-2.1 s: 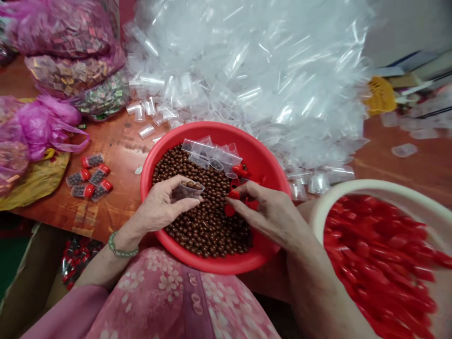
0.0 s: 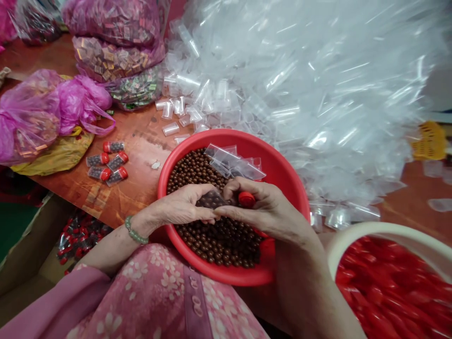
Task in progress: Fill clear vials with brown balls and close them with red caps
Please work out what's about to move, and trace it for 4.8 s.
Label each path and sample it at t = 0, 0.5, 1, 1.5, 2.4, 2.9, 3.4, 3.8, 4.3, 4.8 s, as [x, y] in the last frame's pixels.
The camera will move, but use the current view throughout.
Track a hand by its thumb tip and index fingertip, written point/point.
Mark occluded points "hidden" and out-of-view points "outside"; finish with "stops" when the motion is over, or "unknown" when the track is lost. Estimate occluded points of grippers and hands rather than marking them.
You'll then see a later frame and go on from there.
clear plastic vial: [211, 201] [211, 200] [209, 194] [210, 198] [204, 186] [201, 182] [208, 187] [206, 189] [209, 196] [205, 191]
red cap: [246, 199] [245, 197] [251, 196] [236, 198] [227, 190] [221, 195] [241, 177] [219, 179] [219, 187] [215, 184]
left hand: [225, 219]/[220, 208] [231, 224]/[223, 208] [225, 208]/[221, 199] [221, 216]/[222, 205] [224, 199]/[214, 188] [223, 196]/[214, 186] [226, 201]/[221, 193] [220, 203]/[220, 195] [216, 207]/[219, 202] [229, 203]/[219, 199]
right hand: [214, 210]/[231, 207] [213, 210]/[225, 204] [224, 206]/[228, 192] [217, 206]/[229, 206] [237, 165]/[239, 163] [220, 203]/[215, 180] [239, 179]/[246, 176] [220, 183]/[219, 178] [217, 193]/[214, 190] [193, 207]/[212, 169]

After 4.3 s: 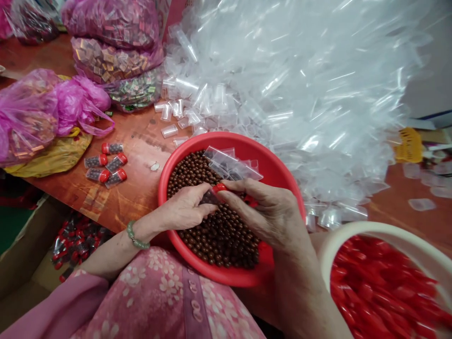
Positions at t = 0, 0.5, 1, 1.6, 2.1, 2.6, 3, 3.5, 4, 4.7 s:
clear plastic vial: [210, 198] [207, 193] [208, 192] [197, 198] [196, 200] [144, 175] [116, 160] stops
red cap: [220, 189] [216, 185] [218, 185] [203, 186] [200, 188] [167, 176] [147, 168] [126, 160] stops
clear plastic vial: hidden hidden hidden hidden hidden hidden [249, 169] [245, 168] [225, 201] [204, 200]
left hand: [216, 209]/[219, 204] [231, 205]/[220, 201] [228, 202]/[222, 205] [205, 168]/[210, 197] [201, 174]/[202, 196] unknown
right hand: [219, 195]/[215, 191] [194, 209]/[213, 171] [198, 202]/[216, 169] [191, 201]/[199, 178] [189, 201]/[196, 179] [273, 196]/[271, 187] [249, 191]/[249, 189] [238, 176]/[236, 176] [222, 201]/[218, 200] [201, 211]/[192, 193]

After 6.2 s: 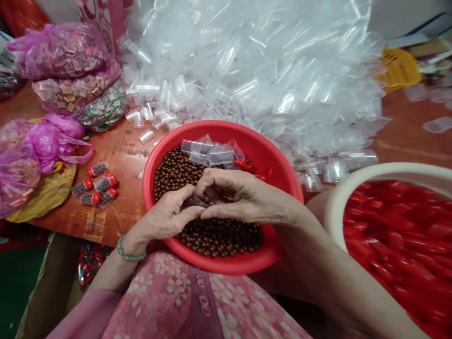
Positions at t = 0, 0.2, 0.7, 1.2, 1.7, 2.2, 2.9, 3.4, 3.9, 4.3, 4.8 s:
clear plastic vial: [196, 201] [194, 199] [190, 192] [182, 181] [183, 182] [184, 184] [186, 191] [182, 190] [182, 190] [187, 192] [184, 193]
red cap: hidden hidden hidden hidden [246, 182] [243, 179] [209, 185] [200, 189] [203, 203] [202, 174] [186, 181]
left hand: [204, 208]/[204, 207] [202, 207]/[204, 205] [200, 196]/[201, 194] [196, 184]/[191, 180] [199, 187]/[192, 181] [198, 190]/[193, 184] [202, 199]/[202, 187] [201, 196]/[196, 189] [203, 197]/[192, 189] [208, 201]/[200, 193] [212, 206]/[199, 203]
right hand: [200, 216]/[203, 203] [197, 211]/[208, 205] [198, 204]/[205, 200] [258, 184]/[250, 177] [253, 184]/[250, 185] [246, 184]/[237, 182] [216, 178]/[222, 173] [199, 195]/[201, 185] [200, 205]/[199, 199] [197, 179]/[203, 169] [181, 183]/[188, 180]

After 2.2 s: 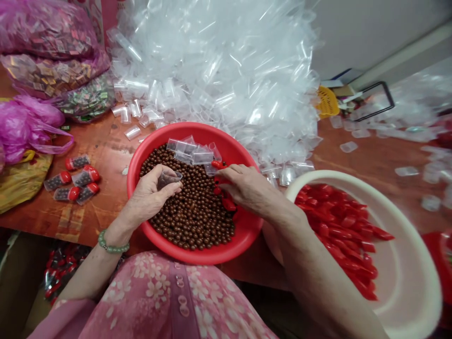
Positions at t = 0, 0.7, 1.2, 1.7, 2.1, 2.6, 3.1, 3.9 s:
clear plastic vial: [169, 179] [169, 186] [166, 185] [166, 184] [171, 185] [167, 187] [165, 187] [158, 184]
red cap: [220, 178] [192, 180] [183, 183] [186, 196] [187, 167] [171, 174] [167, 176] [162, 176]
left hand: [181, 185]/[177, 179] [185, 193]/[185, 183] [184, 190]/[179, 184] [186, 191]/[176, 184] [191, 194]/[183, 187] [195, 197]/[182, 196] [191, 194]/[180, 193] [179, 190]/[176, 194]
right hand: [222, 182]/[214, 180] [198, 172]/[204, 169] [182, 189]/[184, 180] [183, 198]/[182, 193] [182, 172]/[188, 162] [167, 176]/[174, 173] [170, 179]/[172, 176] [161, 198]/[156, 167]

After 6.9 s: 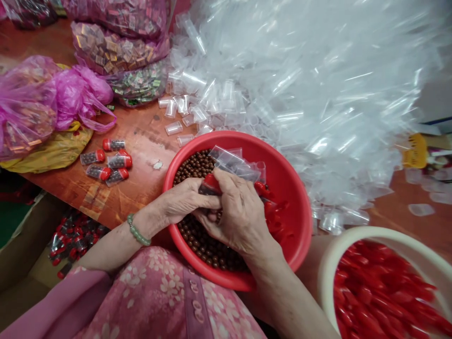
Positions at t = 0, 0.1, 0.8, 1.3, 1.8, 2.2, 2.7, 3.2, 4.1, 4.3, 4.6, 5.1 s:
clear plastic vial: [207, 192] [205, 201] [193, 189] [119, 141] [115, 143] stops
red cap: [212, 182] [211, 181] [201, 175] [126, 139] stops
clear plastic vial: hidden hidden hidden [248, 169] [246, 169] [227, 195] [231, 194] [229, 198] [214, 217] [217, 211] [216, 202] [235, 211]
left hand: [238, 208]/[220, 208] [232, 187]/[223, 203] [200, 160]/[207, 180] [132, 145]/[127, 132] [206, 189]/[209, 181] [209, 192]/[208, 189] [210, 193]/[206, 191] [210, 193]/[205, 194] [215, 221]/[230, 202] [230, 216]/[240, 207] [234, 219]/[230, 213] [236, 222]/[233, 222]
right hand: [196, 206]/[211, 169] [195, 207]/[212, 172] [202, 217]/[215, 172] [270, 202]/[267, 195] [249, 187]/[244, 183] [221, 202]/[217, 192] [223, 205]/[218, 189] [227, 193]/[237, 195] [216, 205]/[213, 207] [223, 204]/[216, 208] [230, 206]/[221, 201] [246, 217]/[236, 198]

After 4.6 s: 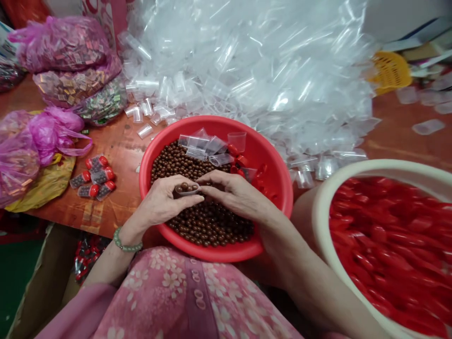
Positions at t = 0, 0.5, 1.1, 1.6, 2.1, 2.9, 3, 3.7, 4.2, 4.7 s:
clear plastic vial: [186, 190] [197, 193] [193, 193] [186, 185] [183, 174] [197, 178] [195, 181] [185, 184] [187, 185] [180, 181]
red cap: hidden hidden hidden hidden hidden hidden hidden [237, 174] [254, 169] [205, 187]
left hand: [202, 200]/[201, 196] [206, 203]/[207, 203] [205, 204]/[203, 201] [198, 197]/[201, 184] [199, 189]/[200, 179] [212, 193]/[211, 183] [210, 193]/[209, 180] [192, 204]/[201, 179] [191, 204]/[203, 182] [196, 191]/[200, 180]
right hand: [200, 190]/[195, 188] [206, 196]/[195, 182] [198, 200]/[207, 199] [205, 194]/[206, 183] [229, 174]/[230, 174] [245, 191]/[249, 190] [242, 189]/[246, 185] [245, 179]/[243, 177] [262, 166]/[263, 164] [221, 186]/[211, 177]

